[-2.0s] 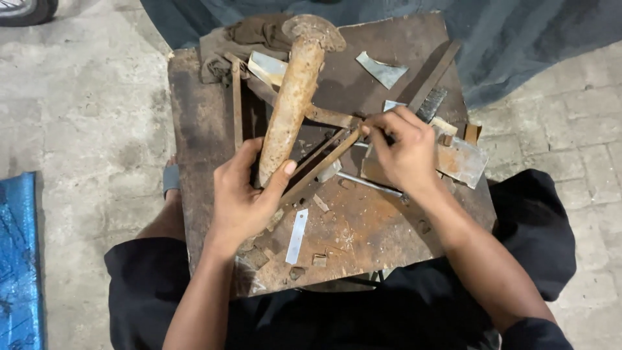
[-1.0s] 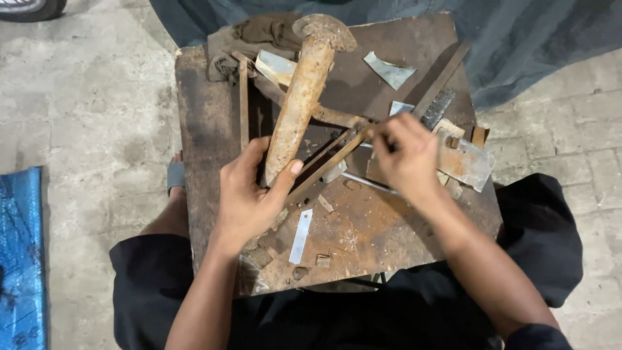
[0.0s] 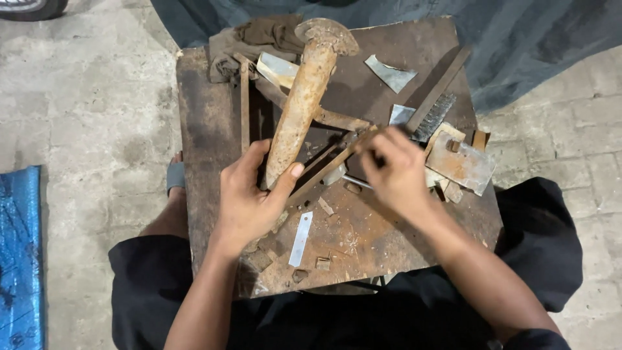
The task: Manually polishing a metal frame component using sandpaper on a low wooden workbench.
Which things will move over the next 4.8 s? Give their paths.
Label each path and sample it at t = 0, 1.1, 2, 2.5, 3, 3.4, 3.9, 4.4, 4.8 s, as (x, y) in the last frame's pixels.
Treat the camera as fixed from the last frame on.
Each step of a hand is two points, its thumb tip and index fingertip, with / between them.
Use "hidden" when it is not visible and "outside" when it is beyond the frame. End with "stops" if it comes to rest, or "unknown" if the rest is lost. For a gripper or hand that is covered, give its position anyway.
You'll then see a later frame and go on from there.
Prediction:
small folded brown sandpaper: (361, 146) (369, 139) (342, 159) (340, 152) (324, 172) (315, 182) hidden hidden hidden
right hand: (358, 147)/(358, 152) (374, 142)/(377, 148) (346, 163)/(346, 169) (345, 153)/(346, 159) (327, 175)/(327, 178) (321, 188)/(319, 187) (301, 215)/(296, 217) (309, 201)/(310, 202) (308, 197)/(314, 198)

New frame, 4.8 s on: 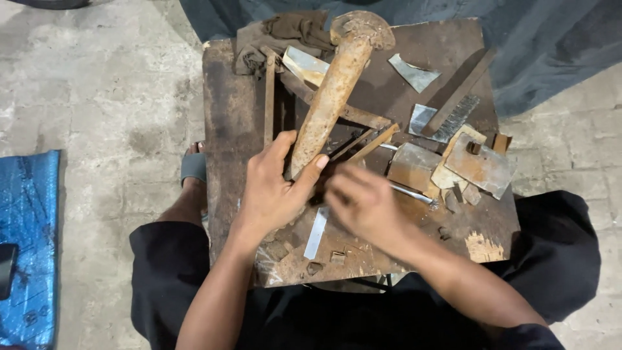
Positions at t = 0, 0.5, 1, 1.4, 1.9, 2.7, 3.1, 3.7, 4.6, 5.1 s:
rusty metal folding frame: (320, 127) (320, 127) (324, 127) (325, 126) (325, 126) (322, 128) (321, 126) (321, 127) (258, 116) (246, 103)
small folded brown sandpaper: hidden hidden (381, 140) (379, 142) (361, 152) (370, 151) (347, 167) (379, 144) (431, 177) (404, 182)
left hand: (324, 158)/(309, 150) (322, 157)/(310, 146) (324, 158)/(314, 145) (326, 158)/(314, 144) (326, 157)/(312, 143) (325, 159)/(312, 147) (324, 159)/(313, 146) (324, 156)/(312, 145) (206, 124)/(220, 118) (175, 113)/(209, 117)
right hand: (327, 190)/(333, 191) (326, 195)/(332, 200) (385, 145)/(388, 147) (379, 145)/(377, 148) (362, 154)/(364, 158) (370, 153)/(373, 159) (348, 171)/(348, 177) (382, 146)/(384, 150) (433, 178)/(431, 175) (404, 186)/(407, 183)

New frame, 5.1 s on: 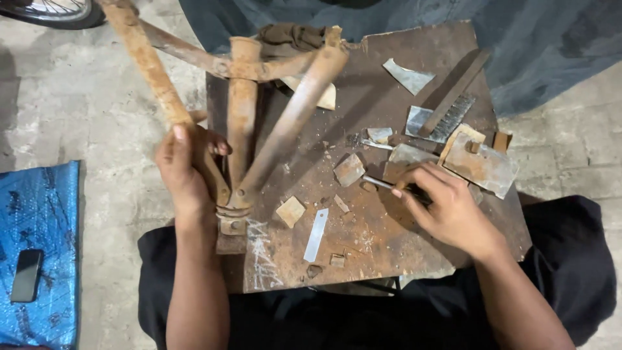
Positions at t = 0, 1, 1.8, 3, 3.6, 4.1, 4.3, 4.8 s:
rusty metal folding frame: (240, 115) (285, 137) (302, 143) (265, 187) (319, 162) (346, 166) (340, 167) (327, 186)
small folded brown sandpaper: (399, 188) (403, 195) (398, 208) (310, 192) (379, 150) (411, 150) (406, 150) (373, 165)
left hand: (172, 127)/(205, 129) (224, 134)/(257, 123) (263, 144)/(270, 134) (233, 222)/(206, 179) (286, 169)/(263, 155) (301, 190)/(283, 177) (287, 222)/(267, 151) (274, 207)/(298, 175)
right hand: (400, 191)/(402, 188) (405, 198)/(408, 197) (394, 210)/(397, 212) (313, 192)/(315, 175) (376, 149)/(384, 145) (409, 147)/(414, 148) (404, 153)/(409, 145) (371, 159)/(376, 160)

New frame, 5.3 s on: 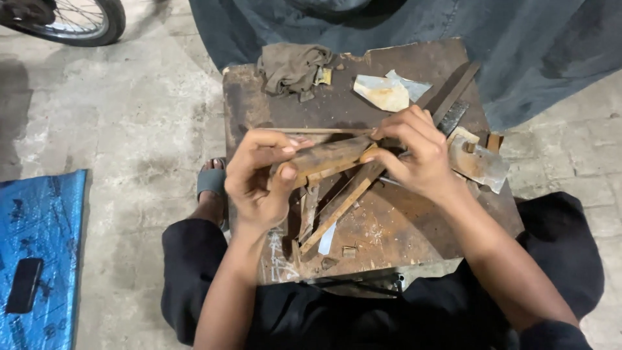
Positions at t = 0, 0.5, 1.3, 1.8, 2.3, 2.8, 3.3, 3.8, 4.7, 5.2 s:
rusty metal folding frame: (332, 167) (318, 170) (320, 172) (320, 172) (322, 169) (321, 169) (318, 167) stops
small folded brown sandpaper: (369, 153) (334, 159) (328, 169) (310, 177) (312, 174) (334, 166) (336, 166) (319, 171) (306, 160) (312, 152)
right hand: (362, 155)/(373, 137) (322, 165)/(334, 148) (316, 167)/(336, 140) (296, 177)/(315, 148) (302, 174)/(324, 140) (325, 165)/(347, 137) (326, 165)/(355, 133) (308, 170)/(332, 133) (296, 164)/(321, 127) (304, 158)/(339, 112)

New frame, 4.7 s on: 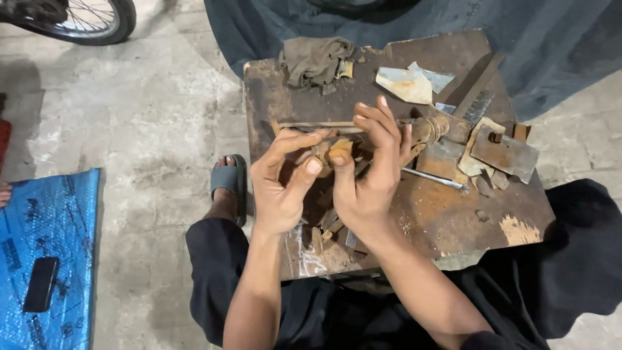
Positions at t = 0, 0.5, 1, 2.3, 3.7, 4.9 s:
small folded brown sandpaper: (340, 150) (346, 141) (335, 136) (327, 138) (351, 154) (352, 167)
left hand: (323, 158)/(324, 135) (321, 160)/(320, 138) (321, 165)/(320, 145) (317, 165)/(307, 148) (325, 174)/(313, 153) (323, 170)/(313, 149)
right hand: (332, 153)/(353, 117) (340, 147)/(371, 100) (335, 134)/(367, 97) (323, 143)/(333, 117) (348, 152)/(359, 129) (343, 166)/(362, 157)

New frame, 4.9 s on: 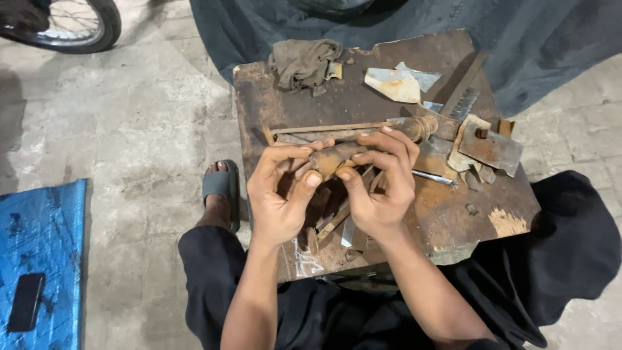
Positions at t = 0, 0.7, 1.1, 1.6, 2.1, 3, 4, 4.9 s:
rusty metal folding frame: (338, 163) (343, 168) (344, 170) (344, 168) (346, 172) (347, 173) (358, 169) (356, 161)
small folded brown sandpaper: (345, 168) (336, 170) (334, 174) (354, 165) (359, 171) (335, 177) (420, 139) (411, 139)
right hand: (336, 167)/(354, 158) (325, 166)/(344, 166) (323, 172)/(344, 170) (347, 160)/(365, 160) (352, 167)/(369, 166) (325, 171)/(346, 173) (417, 142)/(424, 152) (413, 137)/(415, 139)

